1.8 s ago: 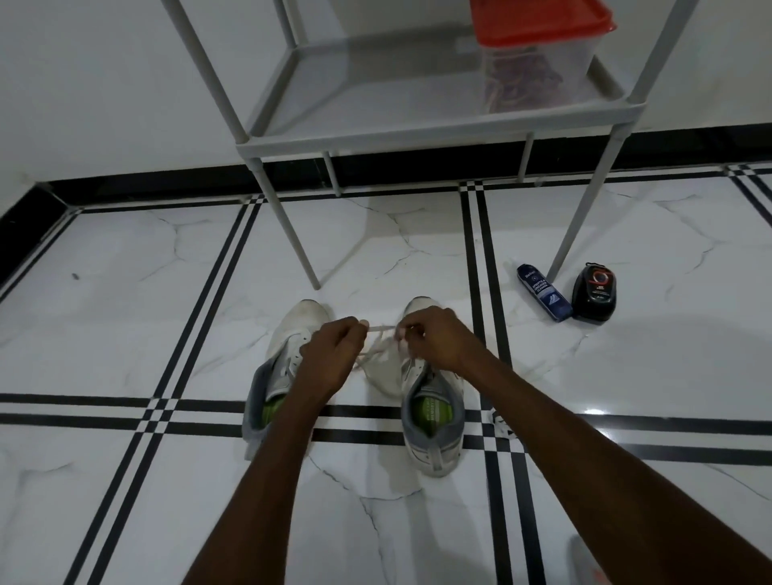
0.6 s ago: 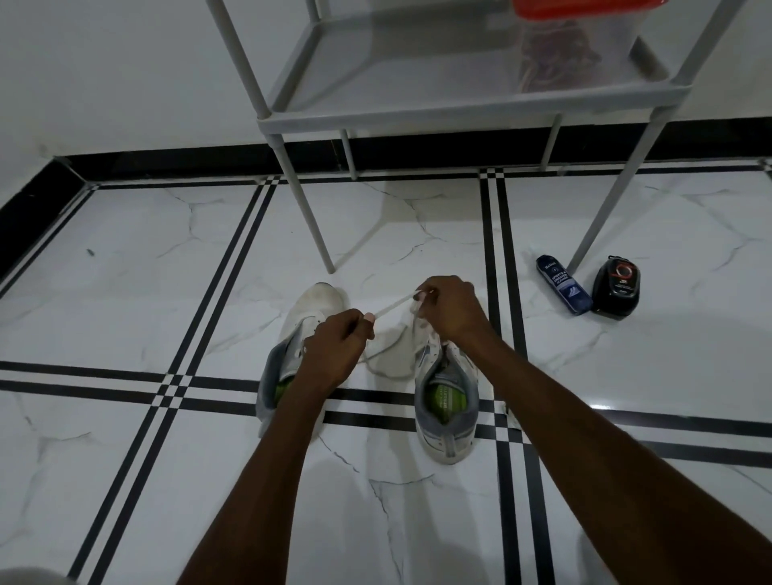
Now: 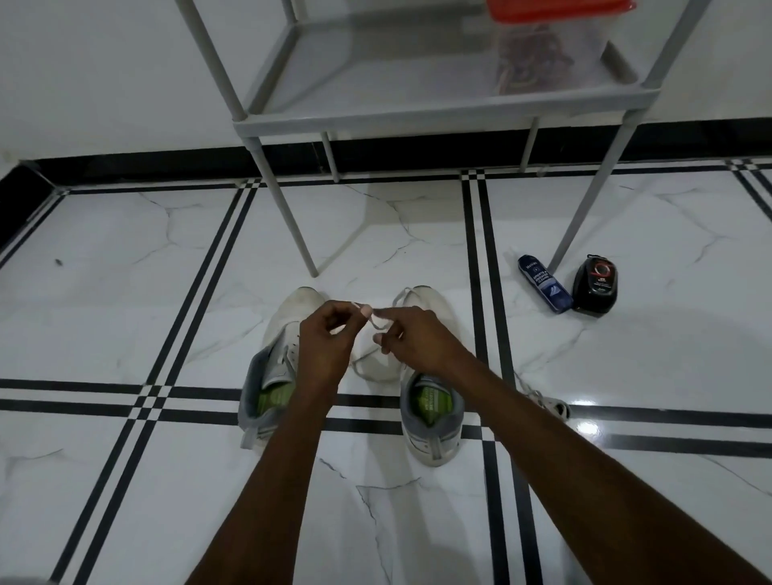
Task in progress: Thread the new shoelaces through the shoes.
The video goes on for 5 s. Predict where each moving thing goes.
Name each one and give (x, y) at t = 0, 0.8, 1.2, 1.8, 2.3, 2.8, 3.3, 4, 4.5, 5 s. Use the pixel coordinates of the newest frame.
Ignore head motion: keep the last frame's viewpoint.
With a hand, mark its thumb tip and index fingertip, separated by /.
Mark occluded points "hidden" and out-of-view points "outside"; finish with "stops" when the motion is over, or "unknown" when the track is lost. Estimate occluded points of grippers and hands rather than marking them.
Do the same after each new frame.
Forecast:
white shoelace: (378, 323) (423, 328) (421, 329) (415, 331) (420, 335) (432, 342) (430, 346) (435, 352) (450, 303) (449, 312)
left hand: (366, 310)/(361, 316) (431, 348)/(433, 348) (434, 347)/(434, 349) (447, 345)/(440, 371) (437, 350)/(432, 375) (433, 353)/(431, 373) (432, 356)/(427, 381) (430, 354)/(424, 361) (435, 320)/(420, 281) (453, 326)/(454, 311)
right hand: (380, 333)/(375, 321) (455, 350)/(449, 348) (450, 347)/(446, 346) (448, 348)/(444, 363) (444, 346)/(444, 346) (440, 351)/(441, 347) (449, 351)/(449, 358) (450, 349)/(454, 357) (473, 292)/(477, 300) (450, 306)/(456, 311)

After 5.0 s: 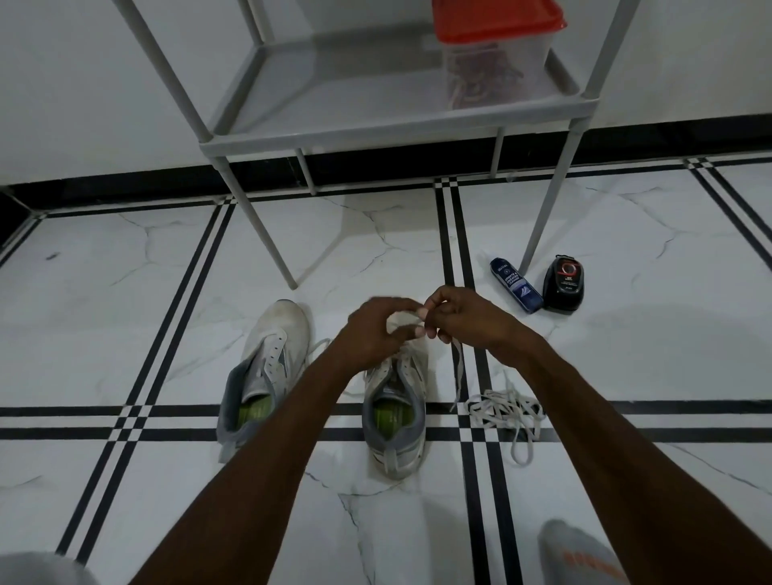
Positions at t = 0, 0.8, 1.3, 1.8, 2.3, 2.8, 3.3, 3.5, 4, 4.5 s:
white and grey sneaker with green insole: (396, 391) (396, 391) (396, 391) (391, 378) (393, 378) (397, 377) (405, 373) stops
white shoelace: (419, 317) (412, 323) (388, 349) (371, 348) (371, 345) (380, 346) (372, 342) (383, 346) (377, 344) (387, 346)
left hand: (423, 331)/(425, 315) (409, 312)/(412, 314) (397, 379)/(383, 371) (365, 357)/(375, 360) (374, 351)/(383, 358) (373, 351)/(376, 352) (343, 335)/(340, 320) (370, 347)/(374, 353) (348, 346)/(353, 348) (368, 345)/(371, 348)
right hand: (418, 311)/(425, 316) (416, 316)/(423, 316) (402, 331)/(399, 334) (388, 347)/(388, 348) (387, 353)/(396, 358) (384, 350)/(389, 366) (398, 355)/(396, 358) (400, 357)/(395, 359) (398, 358)/(397, 356) (391, 363)/(398, 360)

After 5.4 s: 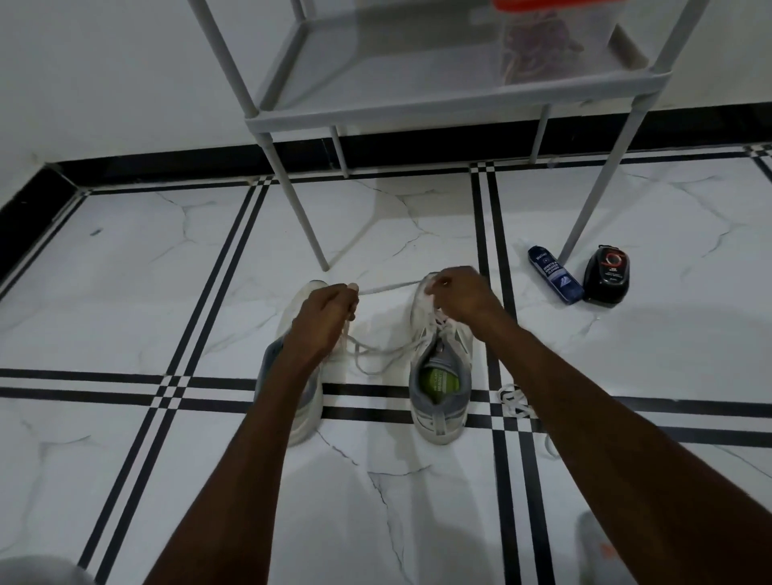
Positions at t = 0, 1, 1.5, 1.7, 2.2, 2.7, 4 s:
white shoelace: (388, 288) (370, 312) (403, 313) (427, 321) (439, 316) stops
left hand: (354, 285)/(353, 316) (368, 303)/(368, 322) (393, 302)/(380, 305) (419, 314)/(418, 316) (447, 338)/(443, 335) (449, 336)/(446, 337) (448, 328)/(439, 337)
right hand: (435, 290)/(424, 294) (377, 309)/(370, 318) (425, 318)/(424, 302) (441, 355)/(453, 334) (462, 337)/(460, 341) (456, 331)/(458, 337) (452, 331)/(454, 337)

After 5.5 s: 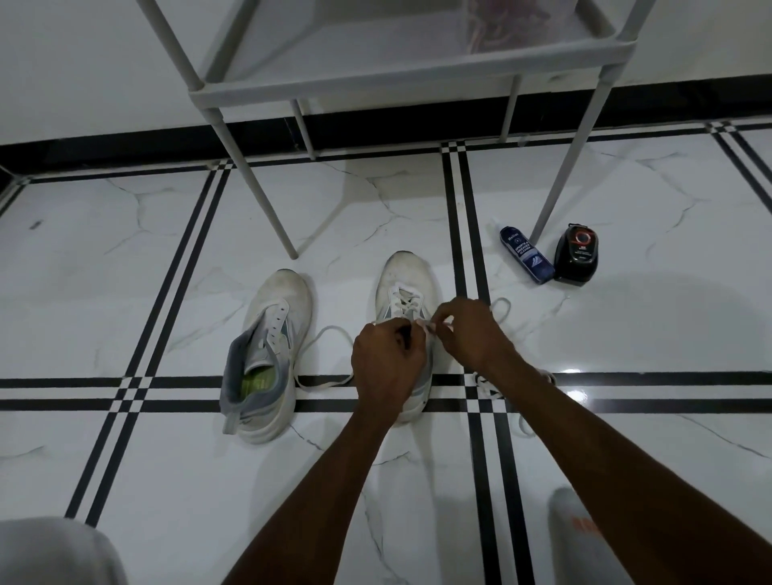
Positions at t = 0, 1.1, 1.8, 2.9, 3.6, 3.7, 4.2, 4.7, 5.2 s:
white shoelace: (414, 314) (405, 300) (423, 267) (400, 295) (379, 310) (379, 311) (384, 300) (373, 315) (385, 316)
left hand: (415, 321)/(413, 346) (396, 314)/(385, 292) (399, 260)/(384, 238) (404, 319)/(386, 310) (373, 323)/(374, 320) (374, 322)/(375, 321) (374, 323)/(376, 324) (329, 308)/(338, 314) (377, 316)/(380, 315)
right hand: (433, 326)/(434, 332) (420, 305)/(426, 314) (464, 268)/(466, 273) (426, 268)/(417, 271) (393, 313)/(387, 318) (391, 318)/(393, 323) (382, 320)/(389, 318) (396, 322)/(404, 341) (397, 319)/(400, 332)

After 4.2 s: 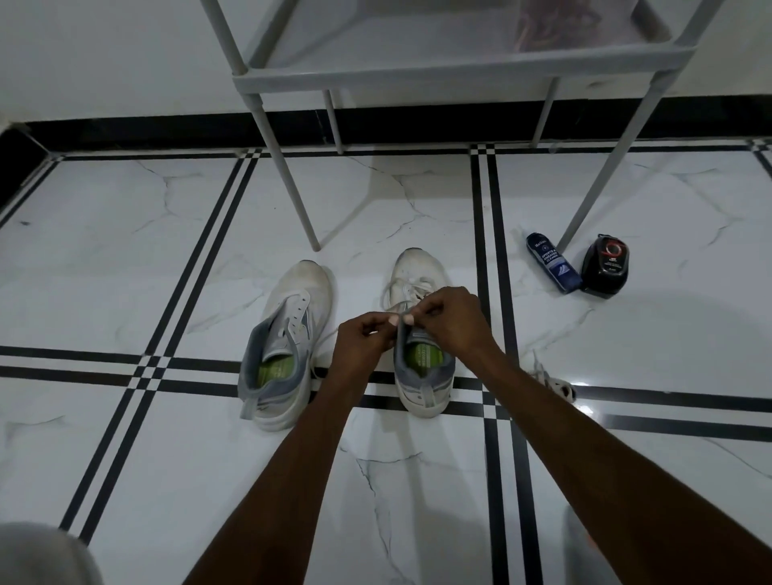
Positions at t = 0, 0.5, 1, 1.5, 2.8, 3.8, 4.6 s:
white shoelace: (408, 298) (395, 312) (407, 313) (414, 304) (365, 277) (363, 290) (414, 283)
left hand: (396, 320)/(397, 321) (352, 302)/(360, 309) (399, 313)/(402, 312) (395, 318)/(397, 315) (327, 278)/(329, 308) (354, 273)/(352, 292) (408, 275)/(400, 274)
right hand: (405, 318)/(412, 316) (418, 321)/(425, 340) (420, 318)/(421, 331) (419, 319)/(421, 325) (404, 265)/(404, 249) (371, 286)/(366, 294) (433, 327)/(445, 308)

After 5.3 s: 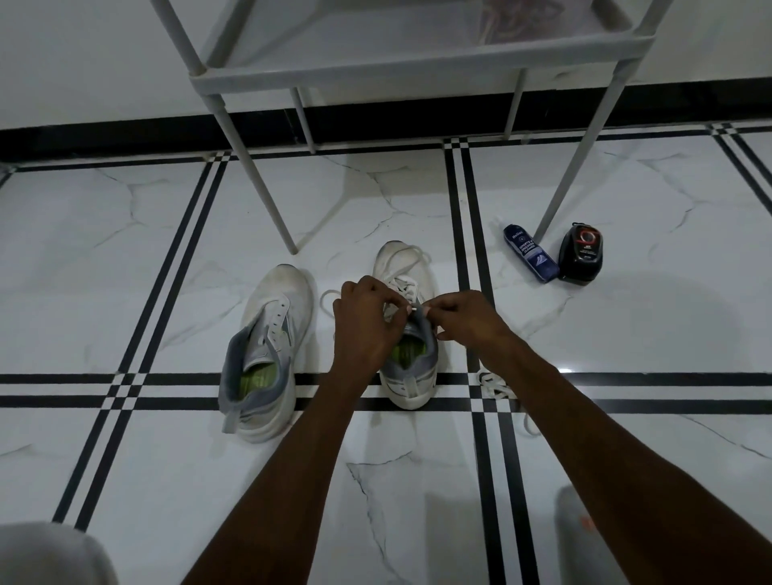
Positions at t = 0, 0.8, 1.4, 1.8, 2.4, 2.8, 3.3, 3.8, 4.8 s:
white shoelace: (403, 286) (402, 288) (403, 287) (408, 286) (409, 286) (401, 287) (400, 293) (399, 298) (415, 308)
left hand: (407, 307)/(405, 304) (404, 312)/(404, 313) (407, 313)/(408, 312) (408, 302)/(402, 305) (403, 309)/(400, 305) (397, 322)/(394, 312) (391, 315)/(393, 316) (415, 320)/(404, 335) (411, 318)/(406, 340)
right hand: (425, 311)/(420, 313) (421, 311)/(419, 308) (425, 304)/(422, 307) (419, 302)/(418, 302) (419, 301)/(414, 316) (423, 297)/(420, 307) (409, 317)/(408, 310) (416, 309)/(412, 312) (455, 328)/(458, 299)

